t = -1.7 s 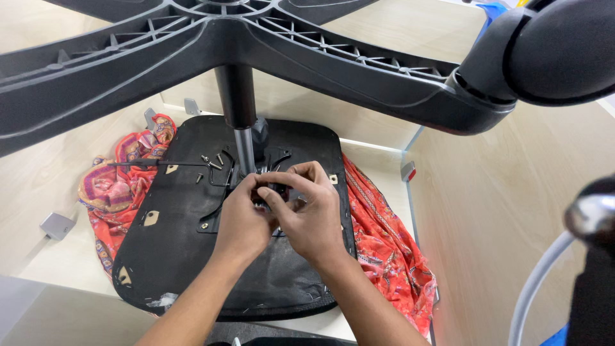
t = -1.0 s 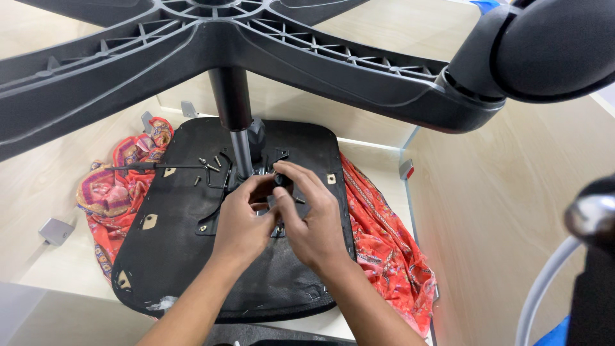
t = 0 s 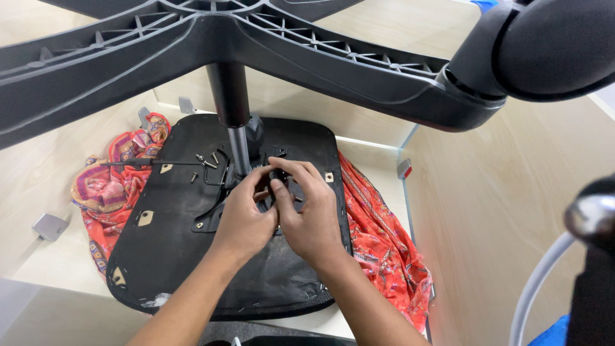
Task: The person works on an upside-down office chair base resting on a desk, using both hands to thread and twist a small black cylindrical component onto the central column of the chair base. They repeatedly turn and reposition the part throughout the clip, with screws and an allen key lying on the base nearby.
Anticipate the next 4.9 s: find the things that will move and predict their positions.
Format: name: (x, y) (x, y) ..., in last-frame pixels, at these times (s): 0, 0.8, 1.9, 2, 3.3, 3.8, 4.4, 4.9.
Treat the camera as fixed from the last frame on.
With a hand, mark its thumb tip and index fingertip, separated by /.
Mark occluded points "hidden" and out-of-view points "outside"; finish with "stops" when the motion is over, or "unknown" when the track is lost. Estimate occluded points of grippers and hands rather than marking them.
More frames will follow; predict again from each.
left hand: (289, 192)/(282, 166) (284, 192)/(281, 164) (281, 203)/(269, 183) (280, 194)/(276, 166) (277, 195)/(278, 170) (274, 199)/(280, 178) (275, 198)/(271, 176) (271, 199)/(266, 177)
right hand: (274, 181)/(272, 159) (274, 183)/(272, 157) (263, 192)/(266, 169) (270, 183)/(273, 158) (276, 179)/(274, 158) (265, 186)/(269, 164) (272, 185)/(264, 171) (265, 191)/(269, 164)

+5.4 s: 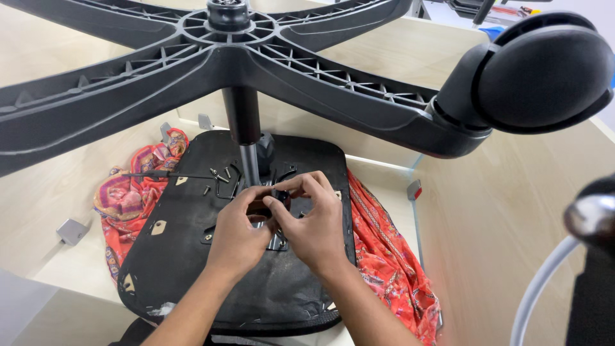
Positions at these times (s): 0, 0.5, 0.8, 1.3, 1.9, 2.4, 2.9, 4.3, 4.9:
left hand: (278, 217)/(273, 193) (281, 220)/(280, 189) (281, 212)/(280, 185) (287, 208)/(293, 186) (282, 206)/(279, 183) (283, 210)/(282, 178) (286, 211)/(284, 172) (293, 210)/(292, 182) (284, 218)/(273, 197)
right hand: (270, 200)/(279, 188) (272, 205)/(281, 191) (271, 202)/(267, 183) (282, 196)/(285, 176) (276, 202)/(275, 181) (275, 198)/(276, 180) (277, 198)/(281, 180) (289, 203)/(292, 176) (271, 210)/(278, 186)

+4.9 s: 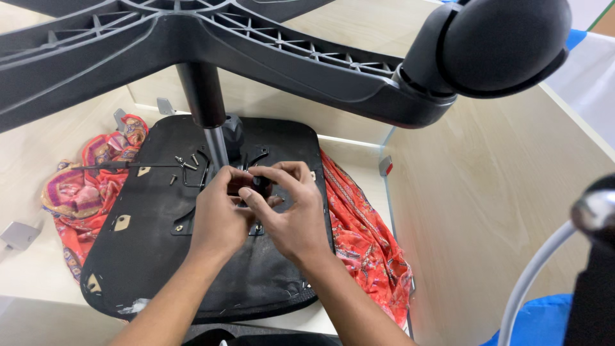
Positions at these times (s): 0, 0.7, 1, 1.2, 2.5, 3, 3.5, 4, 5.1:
small black cylindrical screwdriver handle: (260, 185) (275, 176) (265, 175) (256, 183) (258, 183) (260, 173) (262, 175) (261, 174) (260, 184)
left hand: (262, 202)/(250, 181) (268, 193)/(268, 169) (268, 198)/(265, 164) (259, 200)/(245, 181) (262, 195)/(250, 178) (265, 189)/(264, 168) (269, 198)/(267, 174) (266, 192)/(263, 162) (262, 198)/(258, 178)
right hand: (249, 194)/(255, 169) (274, 182)/(270, 160) (260, 184)/(261, 159) (250, 192)/(254, 168) (249, 186)/(251, 167) (257, 173)/(255, 153) (258, 176)/(253, 155) (256, 178)/(253, 160) (250, 190)/(251, 171)

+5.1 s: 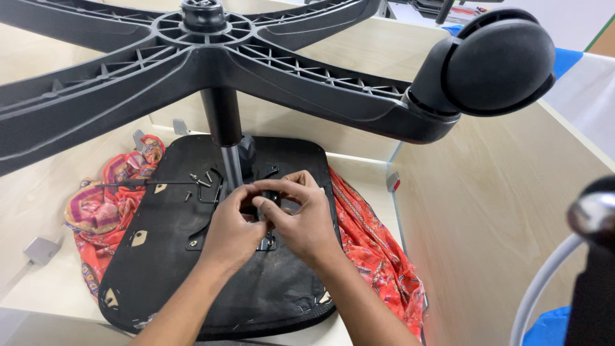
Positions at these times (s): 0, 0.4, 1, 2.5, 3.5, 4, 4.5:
left hand: (272, 213)/(268, 194) (273, 215)/(266, 200) (270, 212)/(270, 185) (278, 210)/(270, 194) (270, 209)/(269, 188) (272, 214)/(255, 198) (274, 211)/(262, 195)
right hand: (261, 205)/(261, 187) (268, 199)/(274, 184) (264, 201)/(265, 175) (259, 205)/(259, 185) (273, 192)/(265, 177) (255, 198)/(257, 175) (257, 203)/(255, 183)

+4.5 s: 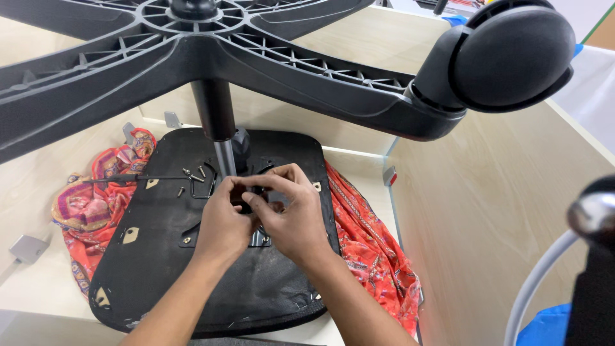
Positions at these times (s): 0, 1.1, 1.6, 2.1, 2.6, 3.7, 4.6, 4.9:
left hand: (269, 207)/(256, 190) (264, 209)/(255, 189) (250, 210)/(244, 200) (259, 213)/(250, 189) (262, 208)/(265, 181) (262, 214)/(254, 196) (263, 214)/(251, 195) (260, 203)/(254, 176)

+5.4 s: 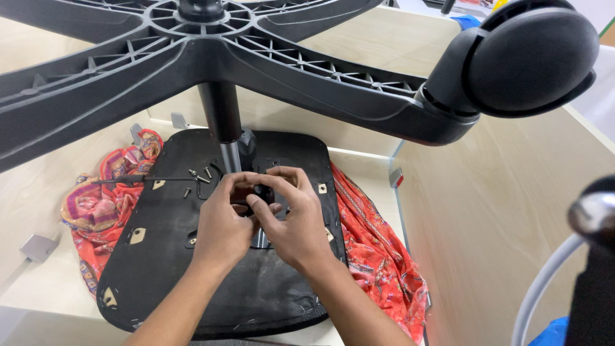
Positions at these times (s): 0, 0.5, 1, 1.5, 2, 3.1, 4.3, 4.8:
small black cylindrical screwdriver handle: (263, 193) (267, 193) (275, 183) (261, 188) (271, 183) (262, 190) (269, 192) (269, 197)
left hand: (267, 209)/(257, 182) (273, 204)/(257, 181) (278, 209)/(275, 175) (270, 204)/(272, 174) (272, 204)/(269, 175) (268, 205)/(268, 180) (267, 212)/(274, 180) (277, 216)/(274, 183)
right hand: (254, 199)/(256, 176) (257, 196)/(259, 177) (266, 189)/(270, 166) (260, 193)/(259, 169) (275, 188)/(269, 169) (258, 193)/(261, 171) (266, 202)/(268, 168) (267, 203)/(265, 179)

